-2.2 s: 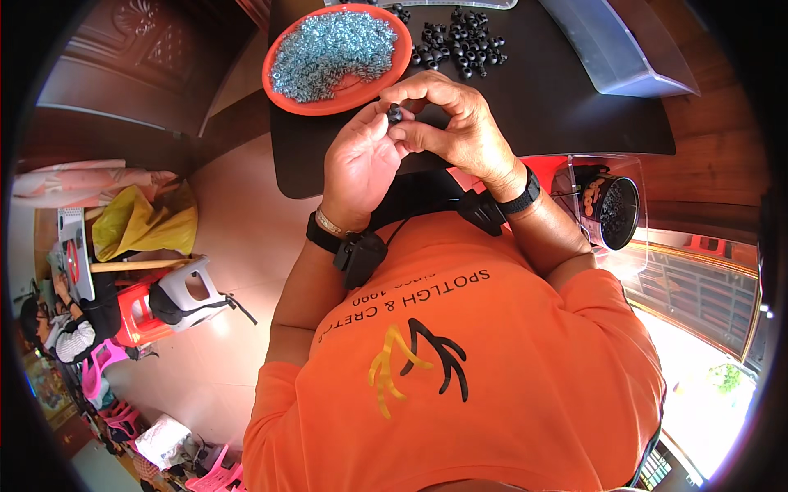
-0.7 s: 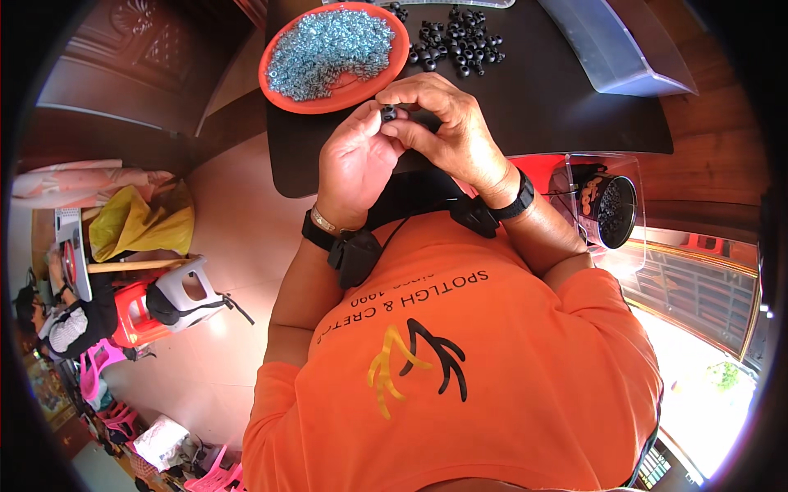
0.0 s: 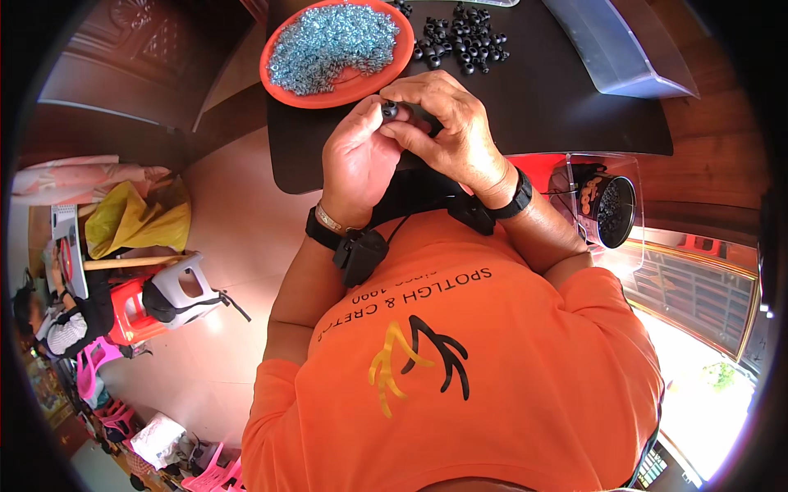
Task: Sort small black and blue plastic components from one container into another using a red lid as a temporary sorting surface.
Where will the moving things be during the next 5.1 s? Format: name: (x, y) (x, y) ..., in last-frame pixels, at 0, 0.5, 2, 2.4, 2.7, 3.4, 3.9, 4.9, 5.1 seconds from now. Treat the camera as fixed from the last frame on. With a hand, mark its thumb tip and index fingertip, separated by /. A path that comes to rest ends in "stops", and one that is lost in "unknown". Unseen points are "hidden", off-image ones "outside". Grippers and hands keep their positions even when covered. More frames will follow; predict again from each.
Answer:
right hand: (393, 127)/(391, 96) (403, 114)/(388, 100) (492, 36)/(499, 16) outside outside (451, 10)/(450, 6) (443, 5)/(442, 4) outside outside

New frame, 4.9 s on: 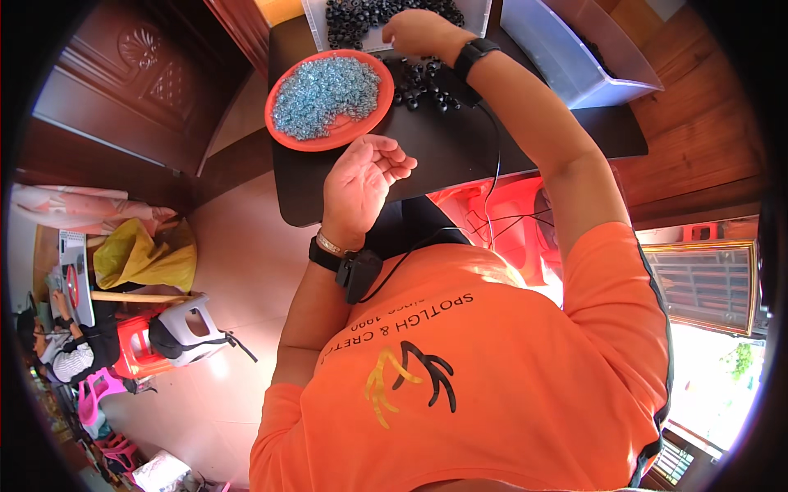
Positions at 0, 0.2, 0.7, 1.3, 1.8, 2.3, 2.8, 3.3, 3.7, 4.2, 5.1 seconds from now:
small black plastic component: hidden hidden (380, 150) (376, 161) (382, 166) (377, 166) (374, 175) (349, 154) (353, 152) (358, 154) (350, 150)
left hand: (363, 145)/(389, 148) (358, 147)/(386, 147) (356, 149)/(380, 149) (357, 158)/(380, 148) (363, 163)/(382, 153) (373, 169)/(377, 161) (365, 170)/(377, 166) (336, 158)/(355, 155) (340, 157)/(357, 153) (345, 158)/(364, 155) (336, 155)/(357, 150)
right hand: (398, 43)/(387, 38) (388, 46)/(377, 41) (391, 159)/(382, 143) (379, 175)/(371, 153) (386, 178)/(377, 156) (386, 179)/(379, 154) (380, 184)/(374, 165) (431, 61)/(425, 51) (407, 51)/(405, 48) (354, 92)/(348, 86) (347, 116)/(345, 111)

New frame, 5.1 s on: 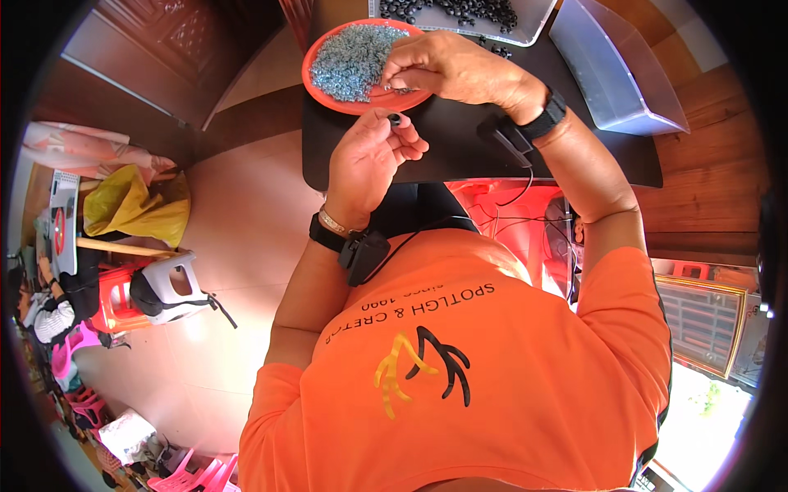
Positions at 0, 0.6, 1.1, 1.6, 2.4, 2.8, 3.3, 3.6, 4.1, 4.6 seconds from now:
small black plastic cap: hidden hidden hidden hidden hidden (432, 75) (392, 110) (390, 110) stops
left hand: (379, 121)/(401, 121) (384, 121)/(402, 124) (382, 121)/(402, 121) (377, 124)/(396, 126) (378, 123)/(395, 126) (376, 124)/(395, 126) (372, 120)/(394, 119) (370, 118)/(395, 117) (367, 117)/(392, 115) (367, 112)/(395, 98)
right hand: (398, 84)/(396, 79) (408, 114)/(411, 107) (408, 98)/(407, 93) (491, 41)/(487, 37) (453, 44)/(447, 40) (442, 74)/(424, 71) (400, 107)/(384, 105) (399, 108)/(385, 105) (396, 113)/(389, 105) (390, 128)/(384, 105)

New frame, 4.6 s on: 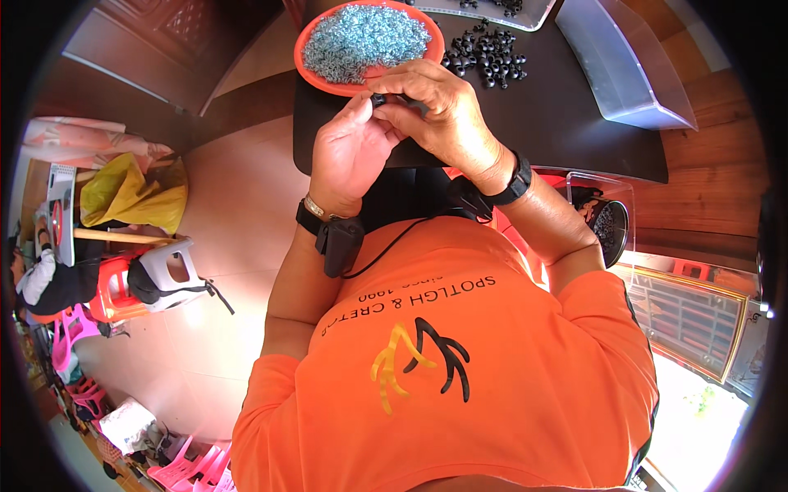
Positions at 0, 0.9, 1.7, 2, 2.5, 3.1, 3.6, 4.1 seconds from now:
small black plastic component: hidden hidden hidden hidden hidden (431, 68) (388, 101) (382, 109)
left hand: (360, 94)/(390, 80) (357, 100)/(387, 85) (358, 106)/(386, 105) (359, 101)/(386, 107) (360, 101)/(387, 108) (364, 104)/(389, 106) (364, 103)/(390, 94) (361, 101)/(391, 86)
right hand: (384, 110)/(377, 87) (381, 113)/(374, 90) (460, 67)/(464, 45) (635, 14)/outside (519, 56)/(515, 47) (435, 83)/(427, 50) (395, 113)/(384, 95) (390, 116)/(377, 97)

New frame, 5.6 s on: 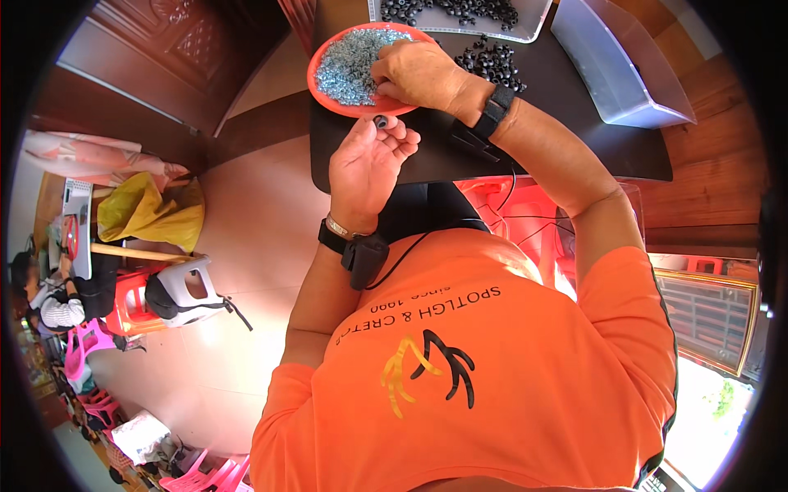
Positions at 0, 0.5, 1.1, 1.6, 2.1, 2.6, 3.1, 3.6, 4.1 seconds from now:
small translucent blue insert: hidden hidden (387, 110) (390, 122) hidden hidden hidden (389, 127) (387, 128)
left hand: (363, 122)/(384, 125) (366, 121)/(386, 125) (370, 119)/(390, 121) (376, 124)/(391, 121) (373, 122)/(398, 103) (376, 127)/(398, 115) (375, 127)/(396, 116) (371, 126)/(394, 126) (371, 128)/(392, 124)
right hand: (384, 91)/(385, 82) (388, 63)/(391, 67) (391, 99)/(383, 106) (394, 115)/(385, 117) (394, 127)/(387, 119) (405, 124)/(390, 114) (400, 122)/(390, 120) (518, 87)/(512, 80) (506, 87)/(498, 78)

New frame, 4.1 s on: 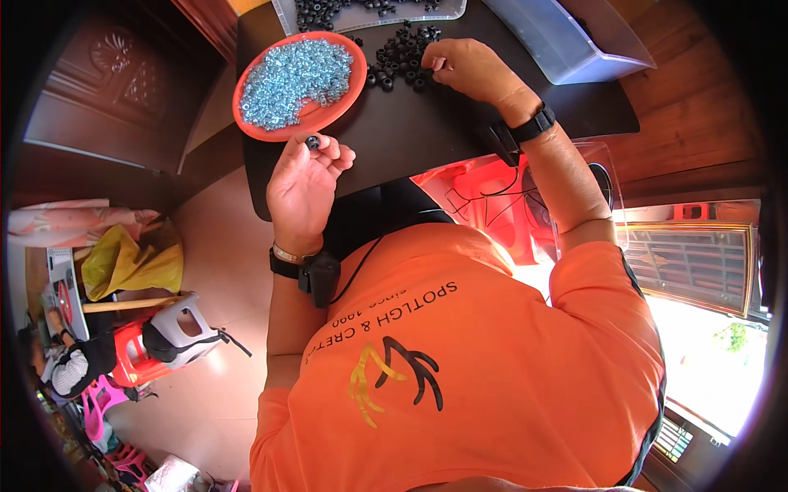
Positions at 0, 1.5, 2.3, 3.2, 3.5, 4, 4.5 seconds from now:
small black plastic component: (313, 143) (321, 141) (317, 140) (314, 136) (319, 137) (327, 139) (330, 141)
small black plastic cap: hidden (333, 125) (319, 136) hidden hidden (330, 137) (333, 138)
left hand: (297, 148)/(317, 139) (303, 146)/(325, 139) (301, 143)/(325, 123) (302, 141)/(323, 132) (309, 141)/(323, 147) (310, 140)/(332, 120) (314, 144)/(336, 128)
right hand: (439, 68)/(429, 61) (339, 119)/(324, 119) (327, 143)/(308, 133) (322, 143)/(318, 132) (322, 138)/(321, 125) (331, 147)/(316, 130) (334, 155)/(326, 129)

